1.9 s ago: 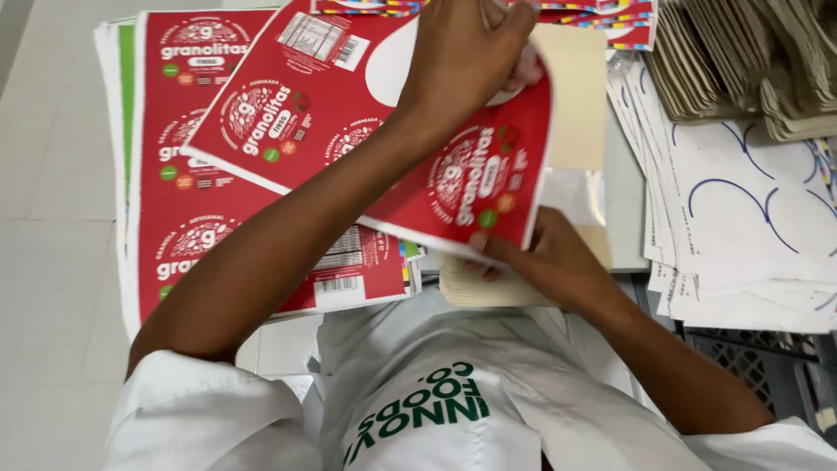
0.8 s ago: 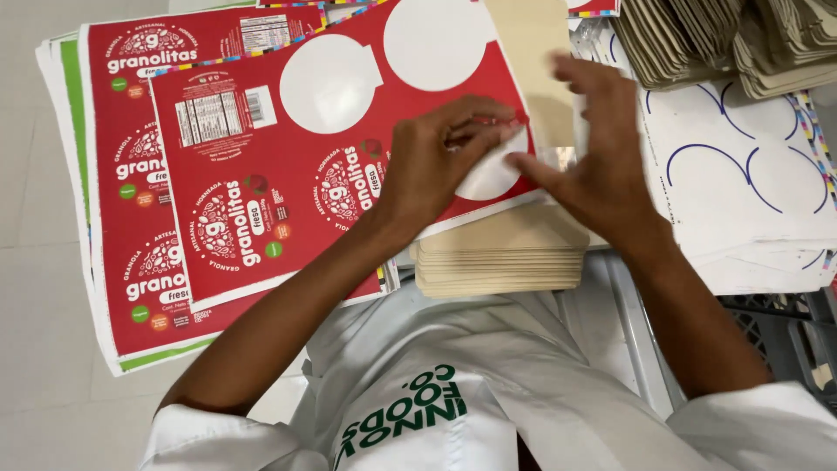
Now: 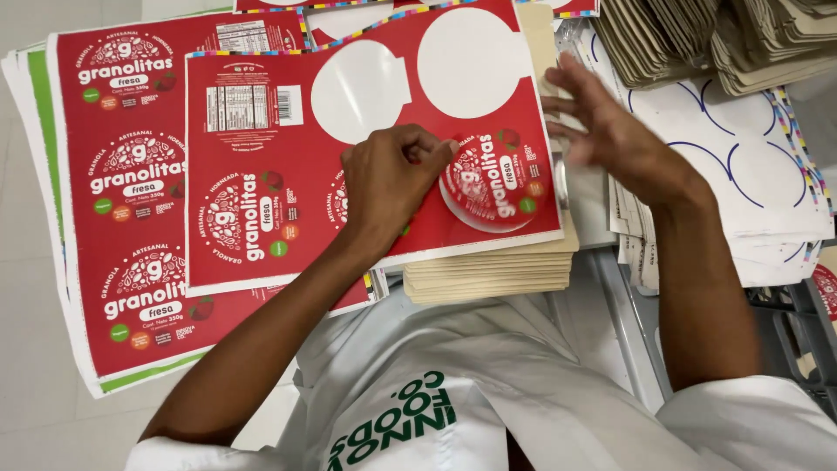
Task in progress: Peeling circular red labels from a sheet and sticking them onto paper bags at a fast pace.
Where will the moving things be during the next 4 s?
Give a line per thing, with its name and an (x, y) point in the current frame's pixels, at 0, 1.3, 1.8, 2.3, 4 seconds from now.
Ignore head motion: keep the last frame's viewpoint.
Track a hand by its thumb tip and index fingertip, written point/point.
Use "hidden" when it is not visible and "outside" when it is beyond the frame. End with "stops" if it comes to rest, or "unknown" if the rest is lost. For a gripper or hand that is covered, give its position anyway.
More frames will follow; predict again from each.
red label sheet with nutrition label: (366, 144) (407, 102) (418, 110) (419, 72) (208, 172)
round red granolitas label: (493, 181) (595, 413) stops
round red granolitas label: (337, 203) (377, 138) (384, 135) (321, 196) (463, 411)
kraft paper bag with window: (552, 131) (552, 131) (552, 131) (552, 131) (481, 170)
left hand: (458, 141)/(439, 167) (425, 214)/(423, 172) (429, 172)/(428, 151) (317, 244)/(313, 243) (453, 371)/(428, 399)
right hand: (566, 157)/(563, 52) (585, 73)/(562, 67) (451, 186)/(444, 149) (509, 163)/(506, 144) (494, 197)/(503, 121)

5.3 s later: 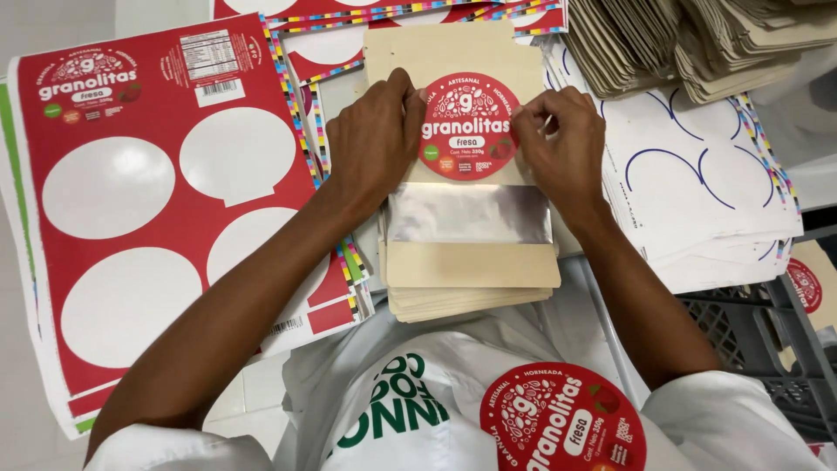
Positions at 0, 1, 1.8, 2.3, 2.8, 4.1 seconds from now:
round red granolitas label: (562, 425) (562, 425) (623, 321) (484, 130) (449, 110) (601, 178)
round red granolitas label: (467, 126) (508, 117) (588, 186) (588, 186) (588, 186) hidden
kraft paper bag with window: (464, 164) (505, 169) (593, 219) stops
kraft paper bag with window: hidden (452, 170) (452, 170) (452, 170) (452, 170) (618, 207)
left hand: (421, 91)/(402, 110) (396, 42)/(379, 65) (543, 235)/(546, 187) (449, 132)/(410, 132) (410, 97)/(390, 111) (312, 38)/(291, 15)
right hand: (524, 116)/(523, 132) (569, 143)/(578, 115) (637, 151)/(612, 164) (527, 112)/(532, 124) (488, 107)/(497, 121) (679, 161)/(707, 138)

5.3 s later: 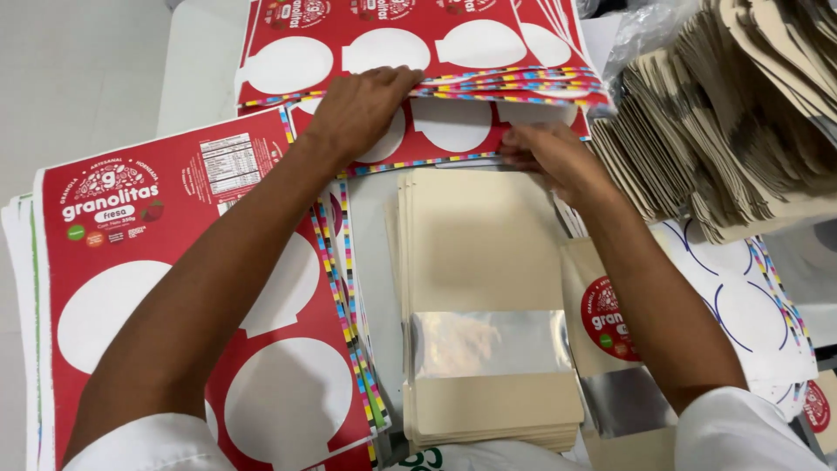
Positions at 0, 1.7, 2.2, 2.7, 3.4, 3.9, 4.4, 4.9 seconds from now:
round red granolitas label: (612, 318) (612, 318) (612, 318) (612, 318) (612, 318) (615, 309) (655, 335) (650, 424)
kraft paper bag with window: (608, 360) (608, 360) (608, 360) (608, 360) (608, 360) (633, 351) (663, 371) (661, 456)
stack of red label sheets: (418, 59) hidden outside outside outside outside outside outside
red sheet with three labels: hidden hidden (500, 336) (458, 302) (311, 365) (202, 411) (192, 391) (241, 423)
round red granolitas label: hidden hidden (646, 410) (590, 351) (424, 373) (332, 386) (317, 399) (378, 366)
round red granolitas label: hidden hidden (517, 410) (476, 388) (289, 412) (172, 427) (180, 443) (258, 435)
round red granolitas label: hidden hidden (369, 422) (315, 418) (163, 454) outside outside outside

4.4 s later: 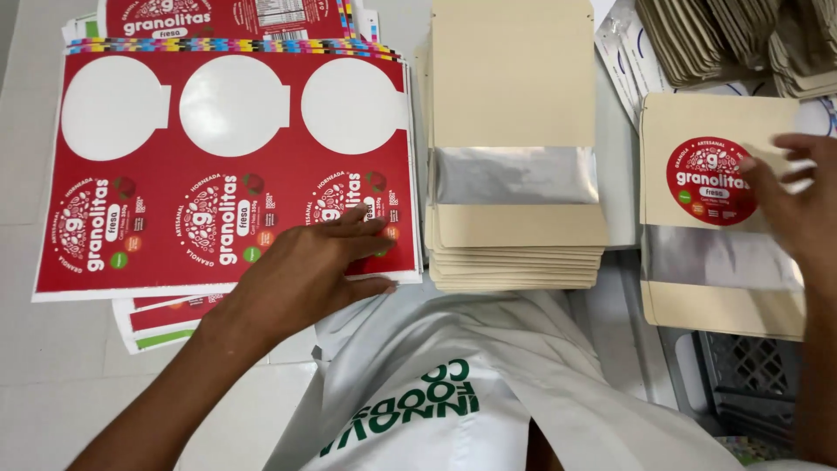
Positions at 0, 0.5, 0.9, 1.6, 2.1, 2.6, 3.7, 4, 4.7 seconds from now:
red sheet with three labels: (233, 173) (268, 180) (310, 175) (375, 156) (414, 147) (436, 137) (449, 59) (544, 23) outside
round red granolitas label: (351, 207) (412, 164) (417, 154) (651, 429) stops
round red granolitas label: (225, 220) (295, 219) (338, 201) (407, 173) (418, 175) (430, 166) (447, 402) stops
round red granolitas label: (102, 225) (163, 254) (204, 258) (293, 235) (300, 236) (311, 216) (379, 135) (431, 53) outside
left hand: (388, 286)/(390, 250) (447, 231)/(435, 192) (368, 153)/(382, 173) (460, 209)/(440, 172) (455, 218)/(452, 171) (444, 212)/(449, 174) (407, 178)/(404, 155) (426, 136)/(428, 102) (261, 27)/(271, 15)
right hand: (743, 161)/(772, 140) (467, 206)/(443, 192) (500, 202)/(480, 181) (468, 177)/(464, 158) (465, 193)/(458, 191) (466, 201)/(456, 185) (435, 157)/(433, 122) (443, 112)/(454, 110) outside

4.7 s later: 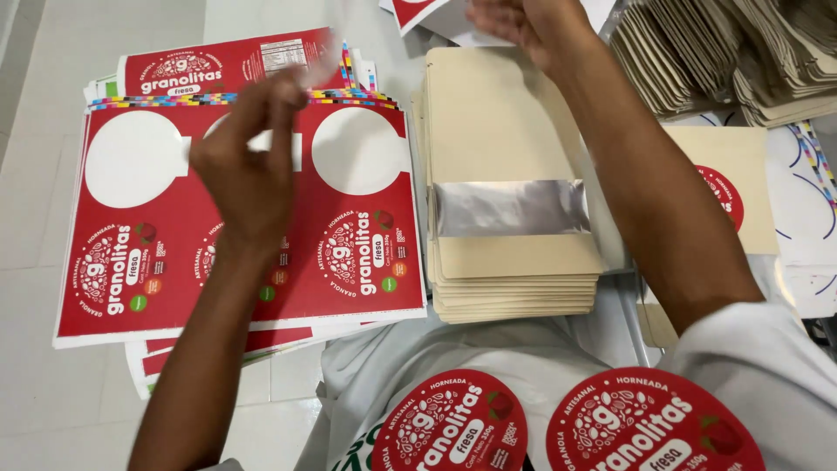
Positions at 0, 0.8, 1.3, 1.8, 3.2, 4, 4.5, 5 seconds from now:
red sheet with three labels: (425, 13) (443, 77) stops
round red granolitas label: (651, 429) (651, 429) (651, 429) (651, 429) (651, 429) (651, 429) (651, 429) (662, 450)
round red granolitas label: (449, 425) (449, 425) (449, 425) (449, 425) (513, 118) (503, 131) (586, 111) (682, 201)
round red granolitas label: (314, 65) (516, 127) (496, 135) (499, 130) (695, 202) (695, 202) hidden hidden
kraft paper bag with window: (506, 164) (506, 164) (506, 164) (509, 167) (710, 233) (710, 233) (710, 233) hidden
kraft paper bag with window: hidden hidden hidden hidden (511, 167) (511, 167) (580, 164) (695, 235)
left hand: (286, 91)/(294, 79) (472, 107)/(454, 129) (454, 103)/(436, 69) (436, 58)/(427, 61) (480, 126)/(453, 145) (453, 90)/(441, 42) unknown
right hand: outside (558, 111)/(563, 134) (528, 118)/(554, 113) (542, 180)/(561, 134) (548, 120)/(549, 132) (466, 177)/(460, 130) (651, 145)/(657, 124) (727, 195)/(746, 181)

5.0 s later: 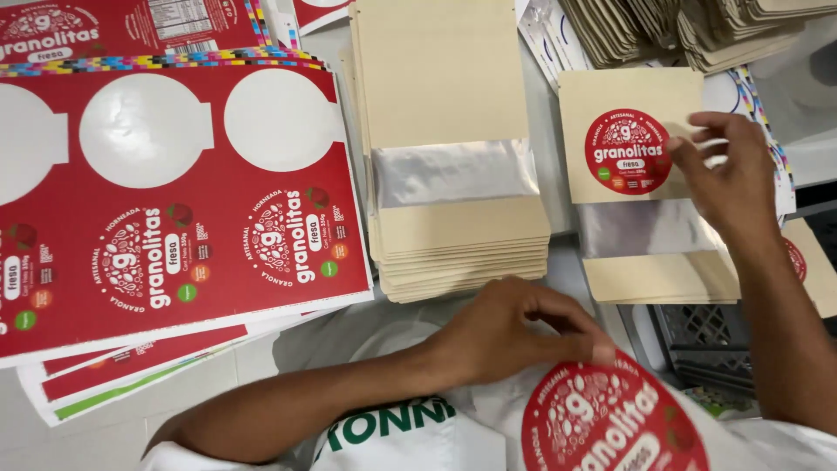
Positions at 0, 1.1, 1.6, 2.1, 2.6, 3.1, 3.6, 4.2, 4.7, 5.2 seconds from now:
round red granolitas label: (612, 421) (456, 72) (436, 92) (492, 66) (633, 165) stops
round red granolitas label: (629, 152) (651, 149) (651, 149) (651, 149) hidden hidden hidden hidden hidden hidden
kraft paper bag with window: (447, 124) (447, 124) (447, 124) (484, 115) (648, 195) stops
red sheet with three labels: (150, 203) (150, 203) (150, 203) (150, 203) (160, 212) (175, 199) (244, 202) (275, 196) (291, 200) (286, 200)
round red granolitas label: (298, 238) (298, 238) (298, 238) (298, 238) (298, 238) (315, 196) (381, 180) (426, 151) (457, 149) (435, 179)
left hand: (605, 350)/(608, 347) (415, 85)/(391, 102) (391, 51)/(365, 2) (392, 41)/outside (373, 313)/(353, 296) (393, 267)/(384, 256) (373, 206)/(378, 189) (408, 201)/(403, 179) (390, 160)/(375, 164) (393, 169)/(388, 173)
right hand: (673, 142)/(690, 126) (487, 79)/(502, 88) (429, 117)/(420, 72) (563, 85)/(575, 63) (673, 132)/(710, 105) (475, 193)/(432, 224) (444, 216)/(427, 214) (494, 192)/(499, 156) (465, 170)/(464, 166) (450, 106)/(455, 133)

